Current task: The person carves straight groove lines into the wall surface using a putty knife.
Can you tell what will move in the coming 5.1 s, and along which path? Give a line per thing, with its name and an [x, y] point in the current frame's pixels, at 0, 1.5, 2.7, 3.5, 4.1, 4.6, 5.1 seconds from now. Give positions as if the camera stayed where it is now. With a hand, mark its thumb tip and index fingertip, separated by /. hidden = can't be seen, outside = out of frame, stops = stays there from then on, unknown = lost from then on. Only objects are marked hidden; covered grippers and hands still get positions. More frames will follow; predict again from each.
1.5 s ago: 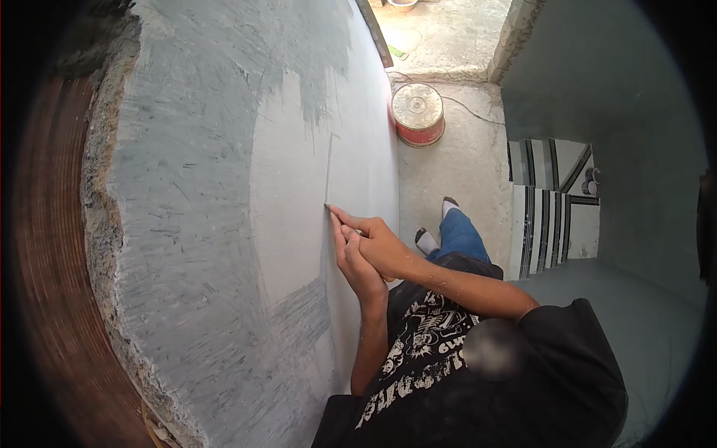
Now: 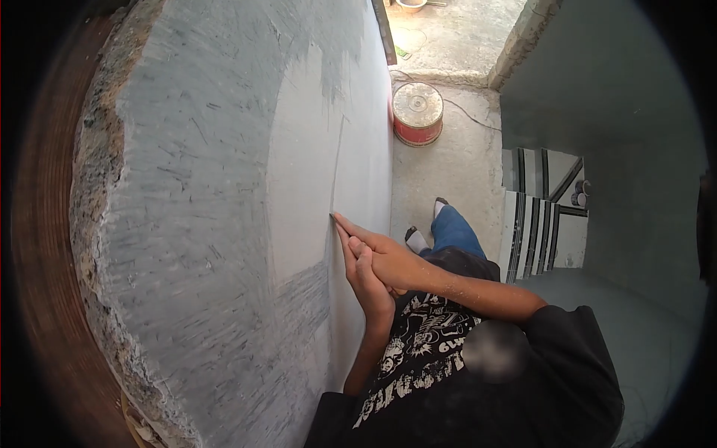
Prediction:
putty knife with yellowish handle: [365, 250] [359, 287] [358, 285] [360, 292] [358, 281] [359, 280] [359, 272]
left hand: [360, 247]/[341, 222] [355, 295]/[334, 262] [354, 293]/[332, 262] [350, 308]/[329, 267] [354, 289]/[336, 257] [354, 288]/[334, 256] [345, 278]/[329, 246]
right hand: [352, 242]/[338, 220] [345, 283]/[330, 258] [342, 280]/[328, 256] [343, 288]/[329, 266] [342, 278]/[328, 254] [343, 274]/[331, 252] [342, 267]/[330, 247]

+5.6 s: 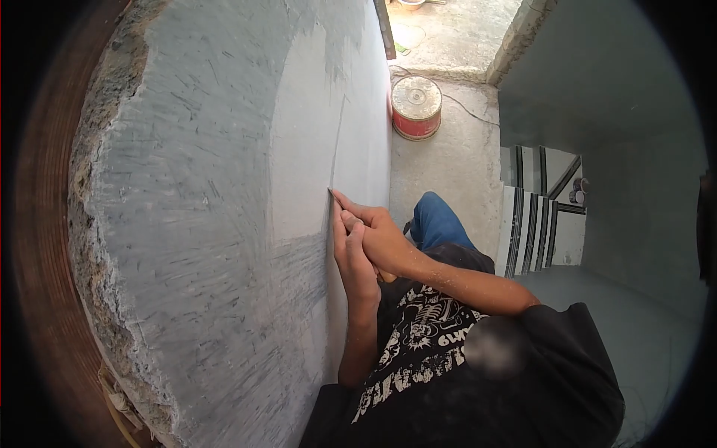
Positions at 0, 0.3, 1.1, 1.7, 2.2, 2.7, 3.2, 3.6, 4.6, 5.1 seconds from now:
putty knife with yellowish handle: [357, 222] [360, 243] [359, 226] [359, 226] [362, 217] [362, 214] [362, 206] [362, 215] [361, 204] [364, 162]
left hand: [352, 225]/[338, 198] [357, 247]/[339, 220] [355, 228]/[340, 206] [355, 230]/[338, 205] [355, 213]/[339, 193] [358, 221]/[332, 195] [356, 206]/[335, 192] [355, 215]/[338, 195] [353, 204]/[339, 186] [357, 156]/[347, 147]
right hand: [342, 214]/[331, 195] [346, 239]/[332, 222] [348, 222]/[335, 201] [349, 227]/[335, 205] [347, 209]/[334, 193] [346, 205]/[334, 189] [346, 198]/[334, 184] [346, 212]/[333, 195] [346, 198]/[335, 185] [350, 149]/[342, 140]

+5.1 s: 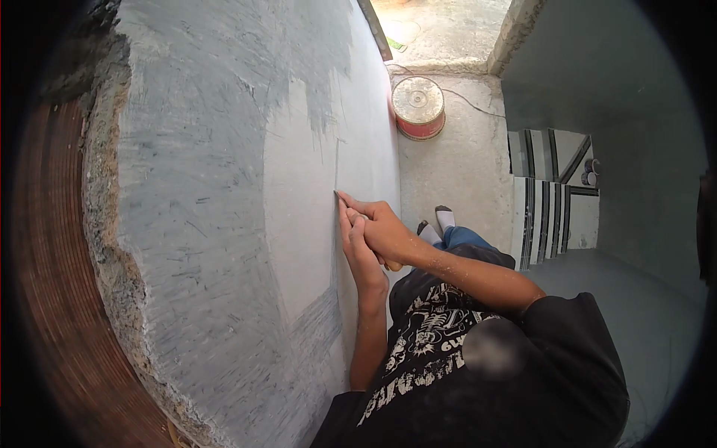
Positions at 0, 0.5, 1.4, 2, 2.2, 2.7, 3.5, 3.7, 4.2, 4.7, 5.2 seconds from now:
putty knife with yellowish handle: [363, 217] [364, 259] [364, 225] [365, 230] [367, 237] [365, 225] [364, 202] [364, 187] [364, 231] [366, 219] [366, 219]
left hand: [354, 218]/[346, 198] [362, 263]/[338, 239] [357, 246]/[335, 224] [364, 227]/[339, 210] [363, 236]/[342, 217] [365, 224]/[343, 206] [358, 197]/[344, 187] [360, 183]/[345, 173] [362, 224]/[336, 209] [363, 218]/[345, 206] [358, 212]/[343, 199]
right hand: [348, 209]/[339, 193] [352, 254]/[338, 235] [351, 227]/[341, 213] [352, 228]/[340, 214] [351, 231]/[338, 213] [352, 223]/[341, 212] [354, 200]/[342, 187] [353, 184]/[342, 173] [350, 222]/[336, 206] [355, 215]/[341, 203] [349, 216]/[336, 198]

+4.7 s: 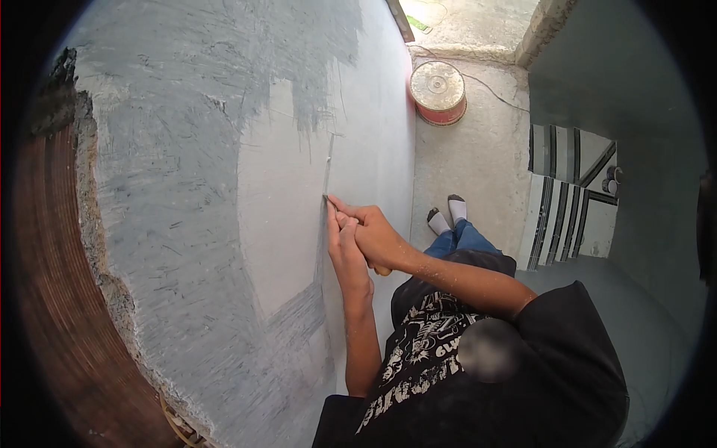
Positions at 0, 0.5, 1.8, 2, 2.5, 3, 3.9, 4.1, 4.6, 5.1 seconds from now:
putty knife with yellowish handle: [353, 221] [353, 220] [352, 210] [355, 204] [355, 186] [352, 206] [354, 178] [354, 207] [354, 143] [358, 160]
left hand: [346, 222]/[334, 204] [342, 215]/[333, 198] [344, 208]/[332, 189] [347, 201]/[335, 184] [351, 182]/[337, 166] [344, 203]/[333, 186] [346, 174]/[337, 160] [346, 200]/[332, 186] [344, 138]/[339, 129] [348, 162]/[337, 148]
right hand: [341, 217]/[330, 201] [337, 216]/[327, 195] [340, 207]/[332, 191] [339, 198]/[331, 186] [342, 182]/[332, 165] [336, 201]/[329, 183] [339, 181]/[330, 167] [339, 195]/[331, 179] [340, 134]/[336, 125] [342, 154]/[337, 143]

